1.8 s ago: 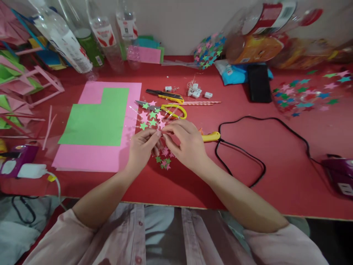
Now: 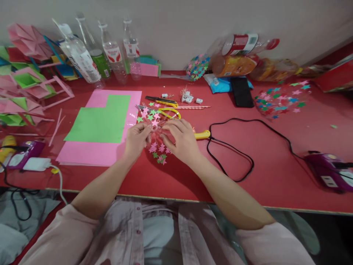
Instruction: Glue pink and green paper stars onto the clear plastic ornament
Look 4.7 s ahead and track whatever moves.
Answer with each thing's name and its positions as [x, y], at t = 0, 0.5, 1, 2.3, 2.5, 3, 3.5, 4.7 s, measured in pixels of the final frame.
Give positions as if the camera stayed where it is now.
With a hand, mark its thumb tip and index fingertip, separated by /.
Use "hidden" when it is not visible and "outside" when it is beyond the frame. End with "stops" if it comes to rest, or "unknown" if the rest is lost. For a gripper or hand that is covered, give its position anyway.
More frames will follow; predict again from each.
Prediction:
left hand: [151, 125]/[149, 135] [154, 125]/[153, 134] [154, 134]/[152, 132] [147, 132]/[151, 128] [142, 131]/[146, 129] [137, 122]/[137, 119] [142, 128]/[142, 125] [165, 149]/[163, 153]
right hand: [162, 134]/[161, 130] [166, 131]/[164, 129] [160, 135]/[158, 133] [160, 128]/[161, 128] [161, 128]/[162, 126] [178, 118]/[173, 116] [178, 128]/[177, 131] [175, 147]/[171, 149]

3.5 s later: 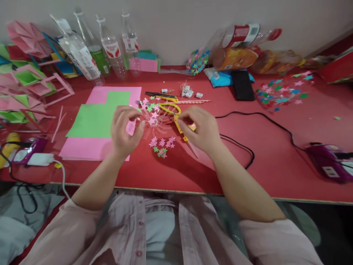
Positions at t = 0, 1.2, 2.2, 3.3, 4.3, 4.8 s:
yellow hot glue gun: [183, 127] [183, 127] [183, 127] [186, 136] stops
green paper star: hidden [169, 140] [166, 139] [149, 120] [152, 122] [152, 122]
left hand: [142, 121]/[142, 117] [165, 142]/[164, 146] [163, 140]/[163, 145] [147, 123]/[148, 129] [150, 125]/[151, 131] [150, 126]/[151, 131]
right hand: [178, 120]/[177, 123] [175, 139]/[172, 141] [182, 129]/[178, 129] [174, 143]/[178, 140] [172, 141]/[181, 145] [172, 141]/[180, 146]

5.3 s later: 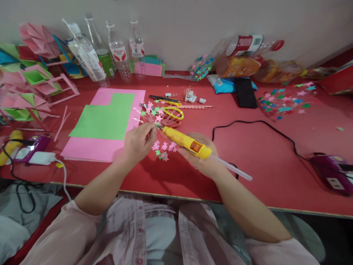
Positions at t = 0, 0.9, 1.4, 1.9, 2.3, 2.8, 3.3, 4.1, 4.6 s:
green paper star: [156, 125] [161, 131] [163, 137] [166, 141] [171, 123] [165, 132] stops
left hand: [154, 130]/[155, 135] [158, 133]/[158, 139] [161, 140]/[159, 146] [164, 140]/[164, 146] [163, 142]/[165, 127] [161, 133]/[164, 131] [162, 132]/[164, 133] [163, 135]/[168, 132] [163, 134]/[168, 133]

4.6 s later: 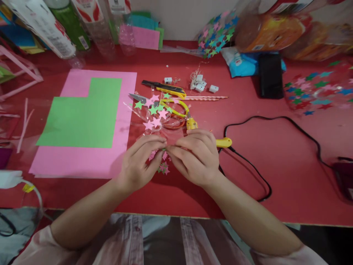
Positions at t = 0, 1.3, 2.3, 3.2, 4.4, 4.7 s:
clear plastic ornament with pink and green stars: [156, 123] [157, 125] [156, 128] [158, 128] [151, 130] [150, 128]
green paper star: [164, 149] [158, 139] [157, 142] [158, 143] [154, 143] [155, 143]
left hand: [161, 149]/[167, 147] [156, 137]/[155, 141] [156, 137]/[152, 144] [158, 138]/[155, 143] [147, 135]/[148, 129] [142, 135]/[146, 131]
right hand: [169, 149]/[167, 152] [174, 145]/[167, 144] [173, 146]/[166, 147] [173, 146]/[165, 146] [161, 147]/[156, 135] [150, 154]/[151, 133]

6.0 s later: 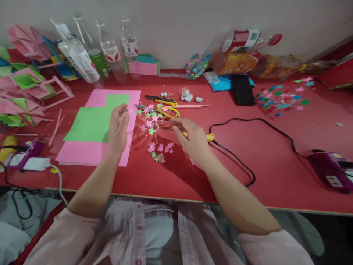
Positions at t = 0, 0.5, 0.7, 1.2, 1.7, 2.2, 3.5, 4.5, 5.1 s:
yellow hot glue gun: [189, 135] [189, 135] [189, 135] [189, 135] [189, 135] [189, 135] [195, 113] [180, 142] [179, 141]
pink paper star: hidden hidden hidden hidden [166, 148] [163, 148] [144, 129] stops
left hand: [126, 114]/[128, 106] [131, 119]/[133, 109] [133, 123]/[138, 116] [141, 131]/[149, 132] [153, 145]/[154, 150] [160, 148]/[160, 155] [143, 131]/[143, 141] [142, 129]/[144, 138] [142, 129]/[144, 138]
right hand: [174, 127]/[170, 122] [178, 130]/[171, 126] [160, 157]/[162, 157] [158, 158]/[162, 160] [165, 149]/[164, 151] [166, 151]/[162, 151] [189, 128]/[191, 119] [167, 149]/[170, 149] [167, 149]/[168, 148]

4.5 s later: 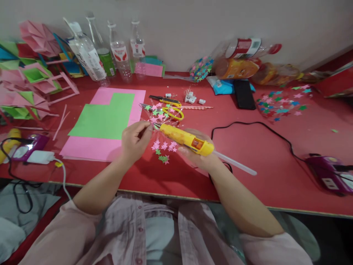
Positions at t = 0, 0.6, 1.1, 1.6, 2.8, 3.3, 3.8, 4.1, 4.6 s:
yellow hot glue gun: [187, 139] [186, 139] [186, 139] [185, 140] [190, 133] stops
pink paper star: [152, 124] [152, 125] [152, 124] [153, 126] [167, 135] [173, 140] [167, 124] [170, 124] [171, 128]
left hand: [150, 126]/[152, 135] [150, 126]/[151, 135] [150, 127]/[151, 136] [150, 127]/[151, 133] [164, 137]/[164, 145] [171, 141]/[169, 147] [167, 129]/[167, 128] [169, 128]/[168, 123] [166, 127]/[168, 127]
right hand: [175, 146]/[177, 146] [174, 145]/[175, 145] [174, 145]/[176, 146] [174, 147]/[184, 150] [185, 133]/[181, 129] [178, 142]/[174, 145] [182, 118]/[182, 121] [176, 122]/[177, 124] [176, 127]/[175, 129]

